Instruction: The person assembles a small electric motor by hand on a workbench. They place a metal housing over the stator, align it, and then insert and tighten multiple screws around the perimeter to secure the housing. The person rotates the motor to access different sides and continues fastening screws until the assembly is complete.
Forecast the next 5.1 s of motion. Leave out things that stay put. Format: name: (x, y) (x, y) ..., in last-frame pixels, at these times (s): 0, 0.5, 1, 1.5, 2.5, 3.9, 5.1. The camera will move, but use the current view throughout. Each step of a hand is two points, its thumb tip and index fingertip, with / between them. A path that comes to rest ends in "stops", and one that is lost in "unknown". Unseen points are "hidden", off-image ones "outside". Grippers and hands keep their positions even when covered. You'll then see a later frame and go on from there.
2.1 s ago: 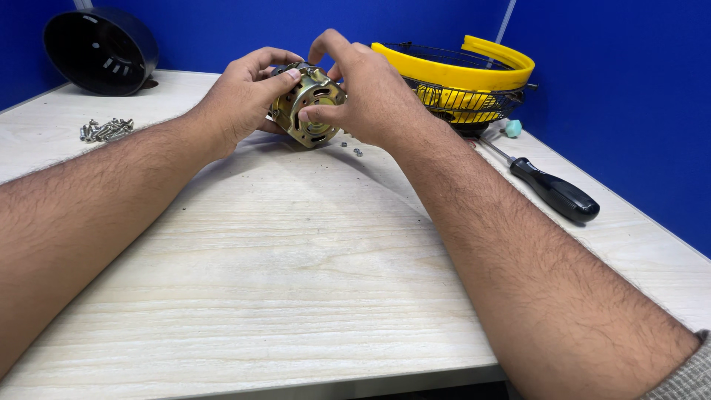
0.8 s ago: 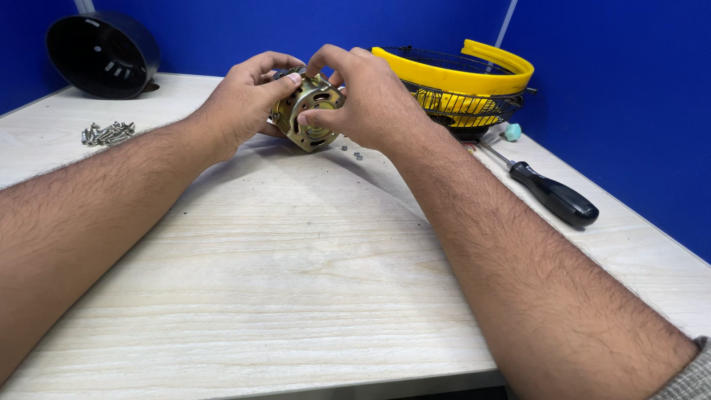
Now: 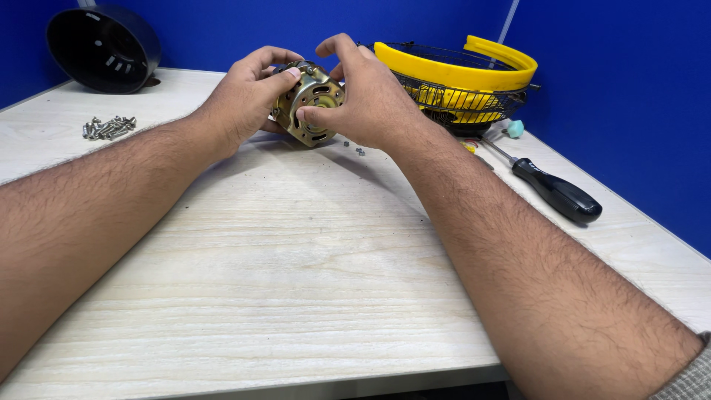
brass-colored electric motor: (304, 104) (308, 106) (308, 108) (308, 107) (309, 106) (293, 122) (295, 121)
small steel nut: (345, 143) (345, 143) (345, 143) (345, 143) hidden (366, 150) (326, 97)
left hand: (294, 69)/(300, 66) (303, 75)/(306, 65) (310, 78)/(313, 67) (310, 78)/(312, 66) (294, 71)/(300, 65) (315, 96)/(295, 81) (295, 96)/(308, 79)
right hand: (306, 116)/(323, 56) (321, 75)/(330, 73) (318, 78)/(337, 80) (322, 69)/(333, 79) (317, 72)/(349, 82) (367, 150)/(369, 139) (331, 99)/(332, 92)

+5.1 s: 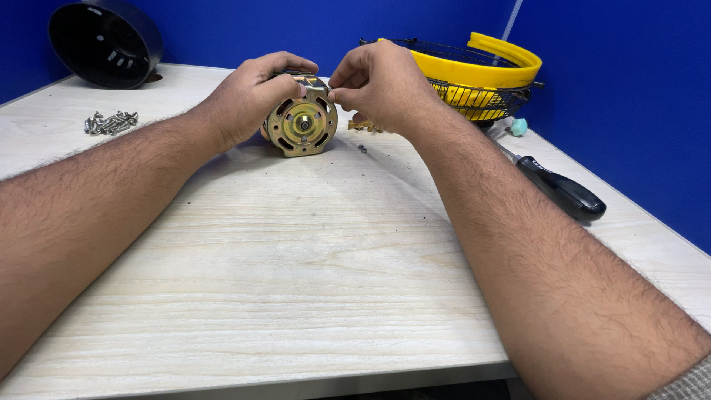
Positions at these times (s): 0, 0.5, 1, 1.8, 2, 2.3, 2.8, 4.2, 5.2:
left hand: (299, 90)/(312, 74) (311, 99)/(315, 81) (317, 105)/(319, 73) stops

